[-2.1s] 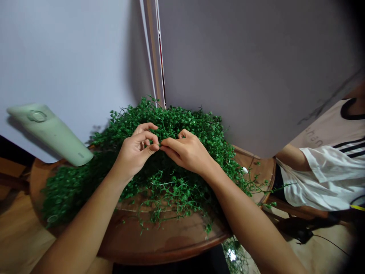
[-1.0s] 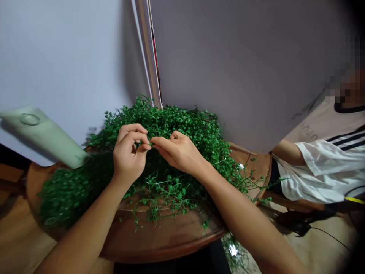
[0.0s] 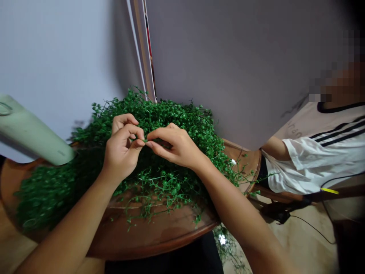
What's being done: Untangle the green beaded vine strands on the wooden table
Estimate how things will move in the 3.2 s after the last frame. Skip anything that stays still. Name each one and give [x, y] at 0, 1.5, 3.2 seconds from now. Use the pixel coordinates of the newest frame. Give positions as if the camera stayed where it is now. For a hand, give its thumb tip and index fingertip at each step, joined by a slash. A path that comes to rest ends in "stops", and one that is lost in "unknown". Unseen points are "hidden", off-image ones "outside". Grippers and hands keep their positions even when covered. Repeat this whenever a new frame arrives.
left hand: [150, 141]/[145, 141] [92, 173]/[81, 144] [90, 210]/[109, 210]
right hand: [147, 144]/[147, 145] [147, 242]/[99, 238] [227, 159]/[232, 162]

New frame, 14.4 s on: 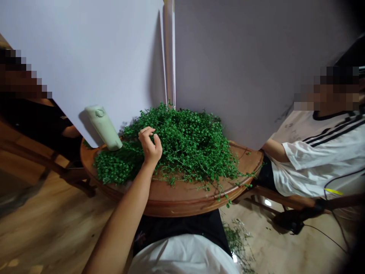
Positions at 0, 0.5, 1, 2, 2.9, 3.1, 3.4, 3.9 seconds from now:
left hand: [155, 136]/[155, 131] [152, 135]/[151, 130] [177, 131]/[177, 127] [185, 144]/[186, 145] [167, 135]/[168, 125] [185, 145]/[186, 144] [182, 143]/[182, 147] [172, 134]/[173, 139]

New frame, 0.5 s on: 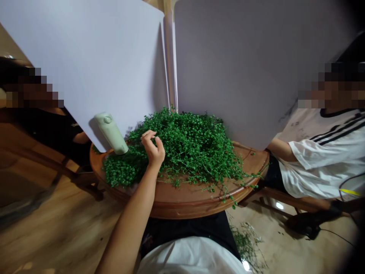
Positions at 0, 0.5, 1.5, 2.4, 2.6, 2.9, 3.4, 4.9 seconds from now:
left hand: [157, 139]/[156, 135] [181, 134]/[180, 131] [188, 147]/[190, 147] [171, 139]/[172, 129] [188, 148]/[189, 147] [186, 146]/[185, 150] [175, 137]/[176, 142] [190, 144]/[189, 148]

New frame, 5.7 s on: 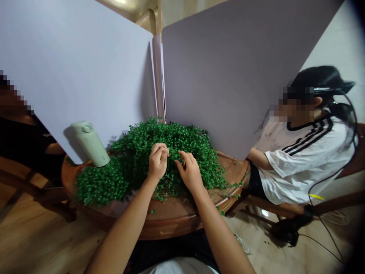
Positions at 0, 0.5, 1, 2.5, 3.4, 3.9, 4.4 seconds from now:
green beaded vine strand: hidden [169, 151] [141, 106] hidden [173, 235] [196, 240] [192, 248]
left hand: [165, 150]/[168, 157] [166, 150]/[167, 154] [124, 88]/[136, 101] unknown
right hand: [176, 161]/[176, 154] [177, 158]/[177, 155] [184, 165]/[183, 163] [167, 189]/[167, 176] [216, 256]/[179, 225] [199, 228]/[192, 230] [188, 231]/[186, 240]

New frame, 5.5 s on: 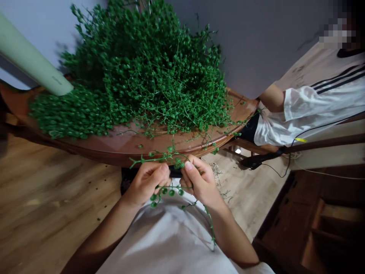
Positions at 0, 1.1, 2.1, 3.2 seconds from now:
green beaded vine strand: [181, 171] [215, 161] [197, 163] [189, 168]
left hand: [169, 167]/[155, 187] [91, 103]/[93, 113] [150, 156]/[154, 152] [171, 186]/[154, 194]
right hand: [184, 164]/[190, 178] [220, 145]/[217, 159] [199, 149]/[200, 164] [190, 156]/[190, 171]

